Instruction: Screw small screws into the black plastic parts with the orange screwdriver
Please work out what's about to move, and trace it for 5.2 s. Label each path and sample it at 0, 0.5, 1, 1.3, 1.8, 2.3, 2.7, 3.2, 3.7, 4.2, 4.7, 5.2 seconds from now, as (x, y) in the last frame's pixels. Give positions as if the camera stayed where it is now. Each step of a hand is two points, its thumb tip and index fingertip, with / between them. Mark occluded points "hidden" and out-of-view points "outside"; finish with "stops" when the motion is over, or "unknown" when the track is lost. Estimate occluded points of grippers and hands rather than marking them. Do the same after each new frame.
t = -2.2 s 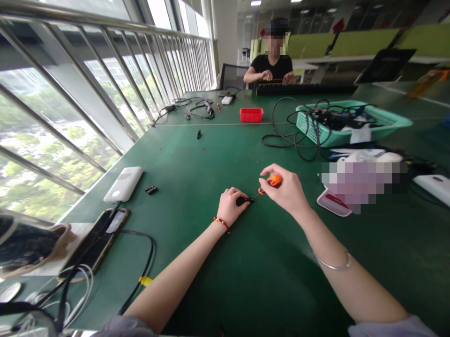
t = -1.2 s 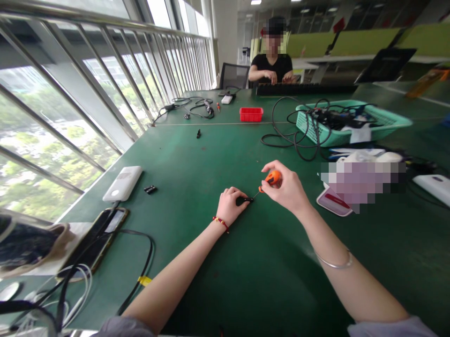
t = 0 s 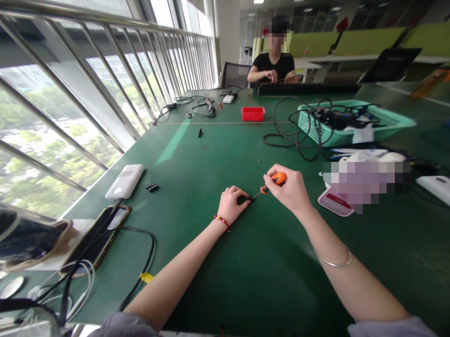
orange screwdriver: (271, 184) (266, 185) (265, 186) (254, 177) (253, 177) (253, 179) (255, 180) stops
right hand: (264, 177)/(269, 183) (260, 179)/(265, 186) (256, 179)/(262, 185) (246, 175)/(250, 174) (245, 179)/(249, 176) (247, 183)/(250, 179) (243, 177)/(249, 179) (245, 175)/(254, 177) (253, 171)/(256, 174) (252, 174)/(254, 167) (247, 177)/(250, 174) (249, 173)/(254, 179)

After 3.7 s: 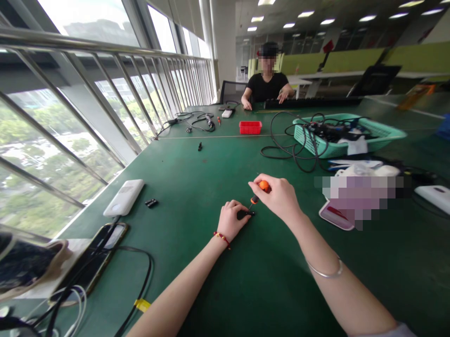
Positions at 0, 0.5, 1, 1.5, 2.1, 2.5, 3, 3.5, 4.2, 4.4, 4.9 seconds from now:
orange screwdriver: (259, 193) (258, 191) (255, 193) (258, 194) (257, 192) (256, 191) (267, 189) (256, 205) stops
right hand: (253, 186)/(256, 189) (252, 189)/(254, 182) (247, 193)/(250, 189) (249, 188)/(254, 194) (248, 191)/(252, 187) (246, 190)/(252, 190) (261, 186)/(261, 191) (254, 216)/(253, 212) stops

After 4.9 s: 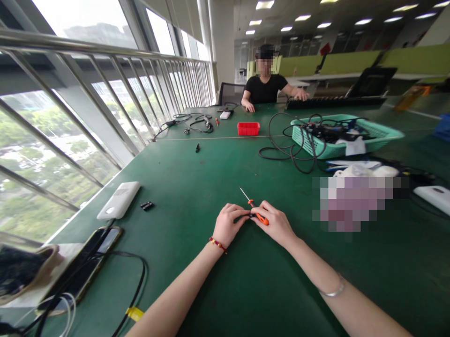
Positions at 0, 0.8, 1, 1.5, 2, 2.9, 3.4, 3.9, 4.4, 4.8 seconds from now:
orange screwdriver: (255, 208) (254, 208) (255, 208) (255, 209) (254, 210) (260, 203) (268, 199) (269, 199) (266, 200) (266, 200)
small dark screw: hidden hidden hidden hidden hidden (248, 215) (237, 203) (246, 211) (252, 217) hidden
left hand: (248, 216)/(252, 214) (249, 218)/(251, 215) (249, 217)/(251, 215) (247, 218)/(249, 217) (245, 218)/(248, 218) (245, 215)/(246, 214) (234, 206)/(235, 207) (243, 213)/(243, 213) (249, 219)/(249, 219) (252, 225)/(252, 224)
right hand: (254, 217)/(250, 214) (254, 218)/(251, 215) (253, 218)/(251, 215) (253, 219)/(251, 216) (253, 218)/(250, 214) (259, 212)/(255, 207) (267, 205)/(264, 201) (268, 203)/(266, 200) (265, 205)/(262, 201) (264, 204)/(261, 202)

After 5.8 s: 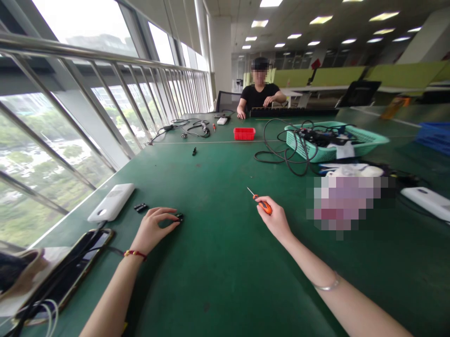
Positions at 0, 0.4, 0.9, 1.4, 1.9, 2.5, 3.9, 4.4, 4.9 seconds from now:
orange screwdriver: (259, 201) (260, 202) (259, 202) (259, 202) (261, 202) (271, 199) (273, 219) (271, 213) (271, 215)
black plastic part: (176, 217) (174, 215) (174, 215) (175, 216) (243, 227) (242, 226) stops
left hand: (180, 223)/(178, 220) (180, 217)/(177, 215) (180, 218)/(176, 216) (178, 218)/(174, 212) (251, 231)/(251, 227) (247, 226)/(247, 225) stops
right hand: (258, 206)/(256, 204) (259, 207)/(256, 204) (258, 207)/(255, 204) (258, 207)/(255, 204) (260, 206)/(257, 203) (269, 203)/(269, 197) (270, 210)/(274, 214) (270, 213)/(273, 200) (268, 212)/(275, 206)

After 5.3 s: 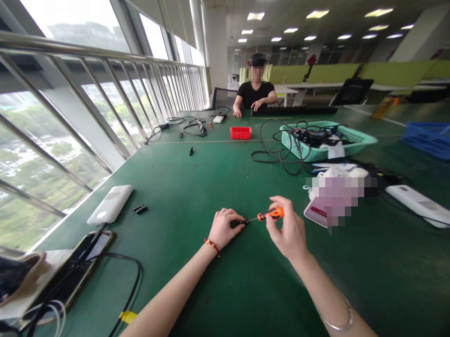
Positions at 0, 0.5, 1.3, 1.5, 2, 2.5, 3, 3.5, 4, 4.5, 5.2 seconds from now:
orange screwdriver: (268, 215) (269, 218) (269, 221) (267, 224) (266, 224) (268, 219) (267, 221) (267, 222) (267, 225) (266, 225) (265, 222)
right hand: (268, 214)/(271, 200) (268, 215)/(274, 206) (267, 218)/(273, 207) (263, 217)/(267, 208) (262, 218)/(267, 215) (267, 214)/(272, 207) (262, 218)/(271, 205) (262, 217)/(270, 208) (260, 217)/(266, 211) (259, 218)/(265, 213) (259, 221)/(269, 205)

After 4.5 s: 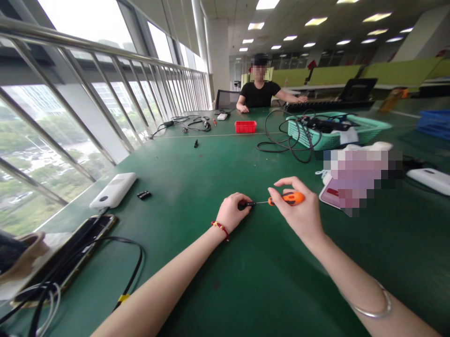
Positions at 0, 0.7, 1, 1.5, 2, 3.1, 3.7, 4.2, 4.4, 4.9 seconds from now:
right hand: (271, 192)/(277, 188) (272, 195)/(281, 178) (271, 194)/(277, 184) (270, 199)/(277, 185) (271, 197)/(280, 186) (273, 196)/(281, 185) (272, 197)/(278, 186) (273, 198)/(283, 180) (273, 194)/(278, 191) (275, 197)/(279, 186)

